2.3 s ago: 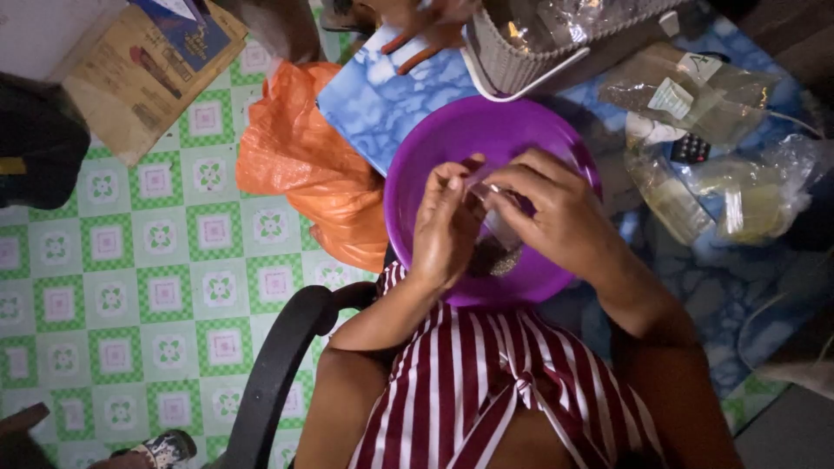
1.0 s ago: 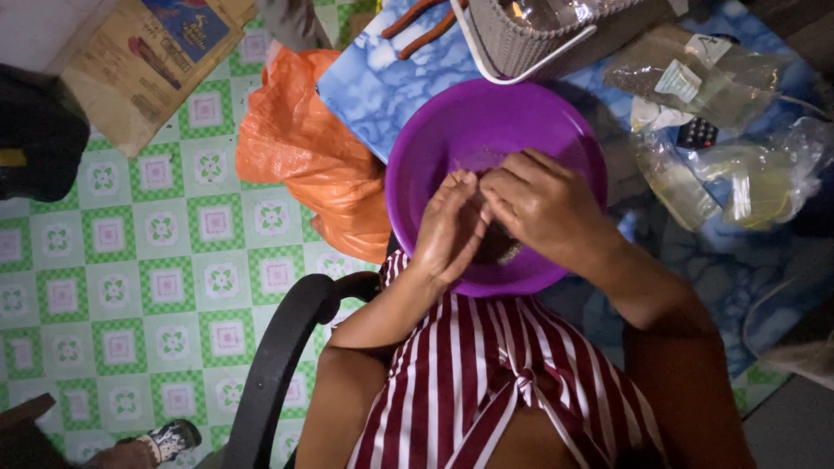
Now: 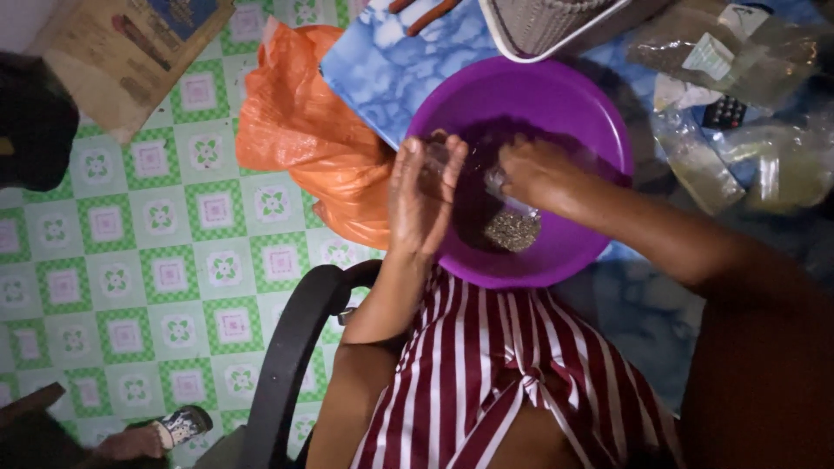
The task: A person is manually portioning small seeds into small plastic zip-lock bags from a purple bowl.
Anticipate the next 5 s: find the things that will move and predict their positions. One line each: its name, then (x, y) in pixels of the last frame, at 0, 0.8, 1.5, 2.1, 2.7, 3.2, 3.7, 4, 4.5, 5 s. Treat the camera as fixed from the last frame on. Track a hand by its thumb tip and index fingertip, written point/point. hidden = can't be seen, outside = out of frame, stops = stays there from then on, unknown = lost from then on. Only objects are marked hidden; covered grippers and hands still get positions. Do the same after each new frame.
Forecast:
small clear zip-lock bag: (434, 156) (427, 161) (460, 161) (477, 167) (497, 176) (504, 177) (504, 180) (504, 180) (487, 170) (493, 156)
stack of empty clear zip-lock bags: (508, 189) (516, 132) (515, 164) stops
left hand: (415, 148)/(423, 148) (403, 146)/(412, 147) (438, 144)/(455, 144) (455, 145)/(471, 152) (478, 155)/(486, 159) (488, 164)/(501, 172) (488, 160)/(506, 169) (488, 160)/(507, 170) (452, 146)/(489, 157) (457, 139)/(505, 146)
right hand: (505, 190)/(507, 155) (513, 179)/(495, 160) (488, 239)/(485, 234) (504, 240)/(510, 242) (520, 184)/(512, 184) (518, 173)/(527, 185) (518, 181)/(523, 182) (519, 180)/(521, 183) (543, 202)/(539, 212) (478, 236)/(484, 241)

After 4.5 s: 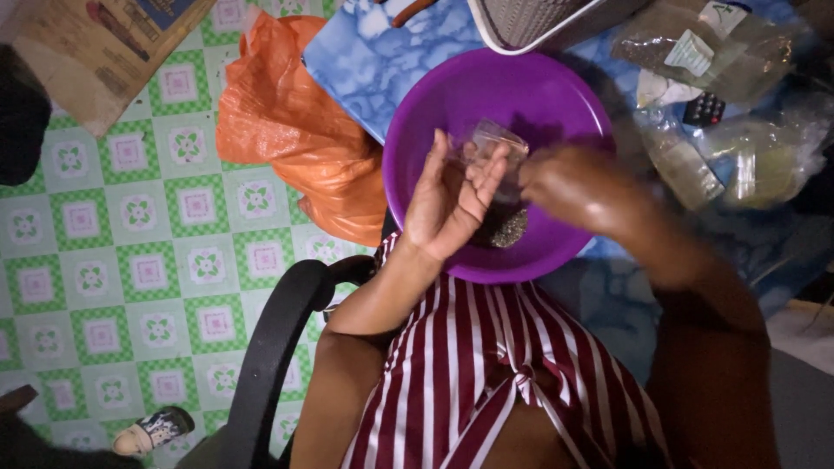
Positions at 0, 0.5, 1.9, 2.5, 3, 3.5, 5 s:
small clear zip-lock bag: (472, 156) (478, 142) (494, 147) (491, 150) (521, 153) (536, 160) (533, 133)
left hand: (436, 132)/(474, 143) (442, 125)/(490, 133) (476, 145)/(496, 136) (470, 135)/(498, 138) (485, 150)/(520, 136) (510, 165)/(527, 151) (511, 136)/(519, 121)
right hand: (528, 190)/(524, 201) (464, 225)/(469, 231) (519, 150)/(520, 140) (504, 175)/(513, 138) (534, 129)/(540, 127) (522, 154)/(565, 142) (572, 167)/(581, 119)

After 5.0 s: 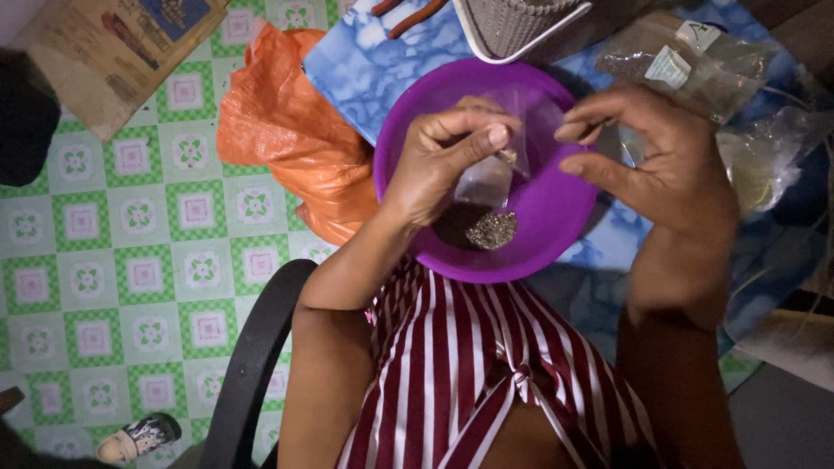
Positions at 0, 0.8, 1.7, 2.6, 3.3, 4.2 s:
small clear zip-lock bag: (524, 135) (513, 136) (520, 101) (514, 110) (520, 116) (518, 119)
left hand: (503, 137)/(511, 124) (500, 133)/(503, 123) (516, 88)/(503, 86) (498, 96)/(508, 75) (489, 93)/(531, 78) (504, 133)/(511, 82)
right hand: (560, 168)/(569, 122) (531, 138)/(534, 123) (529, 90)/(537, 88) (527, 90)/(539, 85) (550, 91)/(548, 104) (537, 111)/(545, 97)

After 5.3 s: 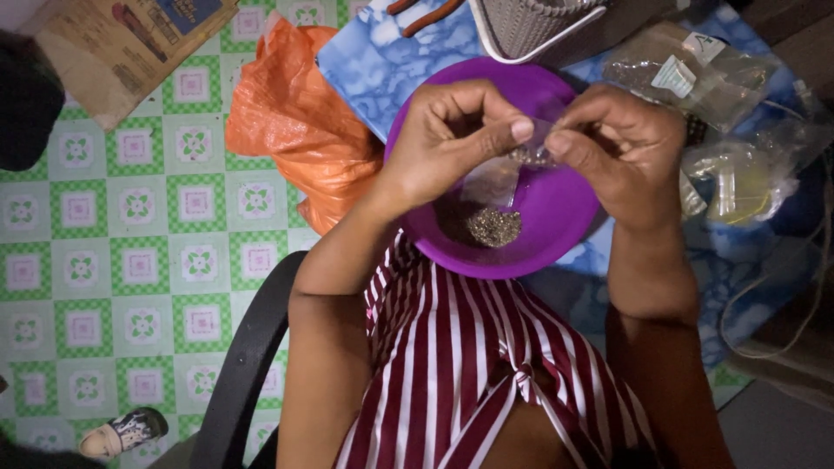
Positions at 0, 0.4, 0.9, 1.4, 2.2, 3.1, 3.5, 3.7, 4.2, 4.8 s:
small clear zip-lock bag: (536, 143) (541, 148) (536, 148) (532, 141) (513, 221) (504, 193) (571, 176) (615, 163) (563, 158) (514, 163)
left hand: (528, 128)/(520, 136) (528, 137)/(530, 135) (534, 147)/(534, 138) (535, 151)/(529, 137) (518, 217)/(508, 227) (494, 182)/(487, 189) (567, 173)/(575, 162) (612, 163)/(612, 154) (459, 112)/(460, 110) (511, 150)/(506, 155)
right hand: (551, 133)/(556, 136) (559, 139)/(569, 142) (545, 135)/(557, 118) (543, 129)/(552, 122) (523, 206)/(531, 207) (518, 179)/(511, 188) (584, 167)/(581, 178) (629, 157)/(626, 173) (600, 145)/(592, 163) (529, 148)/(528, 131)

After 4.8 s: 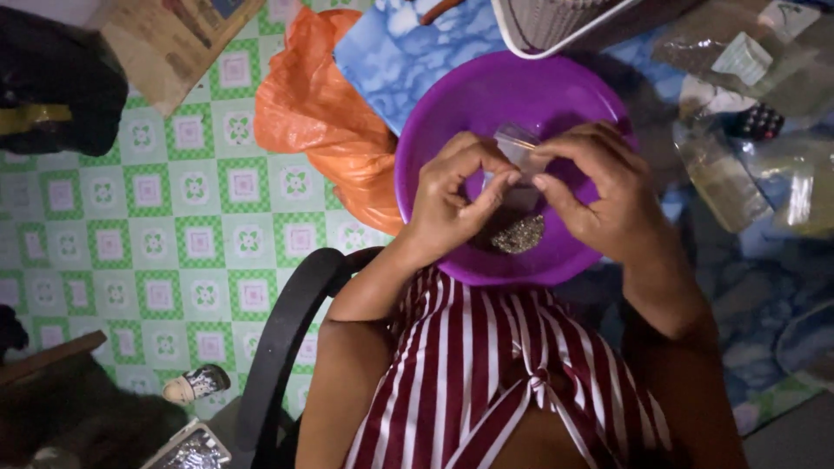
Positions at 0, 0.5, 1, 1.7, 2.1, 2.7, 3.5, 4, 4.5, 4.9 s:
small clear zip-lock bag: (520, 186) (517, 189) (516, 186) (505, 186) (507, 177) (524, 212) (526, 213) (524, 210) stops
left hand: (515, 174)/(511, 178) (514, 179)/(508, 187) (497, 171)/(488, 180) (488, 172)/(481, 181) (474, 155)/(485, 162) (525, 211)/(524, 200) (512, 209)/(508, 200) (511, 203)/(519, 182) (519, 209)/(515, 208) (516, 208)/(512, 209)
right hand: (538, 170)/(537, 150) (536, 174)/(532, 179) (544, 177)/(543, 180) (523, 179)/(521, 175) (538, 173)/(534, 175) (532, 203)/(529, 201) (549, 214)/(548, 216) (572, 207)/(569, 211) (538, 207)/(545, 194) (535, 203)/(534, 202)

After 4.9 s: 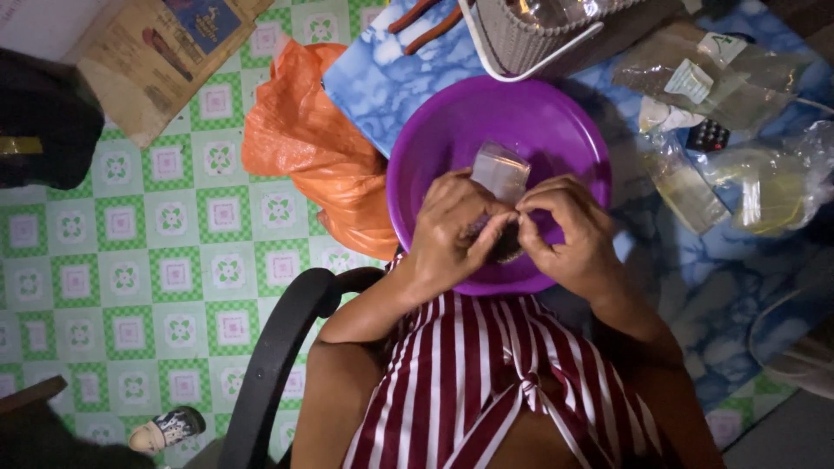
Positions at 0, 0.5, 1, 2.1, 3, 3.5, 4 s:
small clear zip-lock bag: (511, 215) (512, 217) (516, 212) (525, 216) (530, 207) (522, 210) (511, 207)
left hand: (507, 214)/(503, 216) (503, 205)/(493, 211) (508, 205)/(501, 209) (521, 215)/(514, 212) (525, 202)/(521, 195) (517, 206)/(509, 207) (503, 202)/(496, 202)

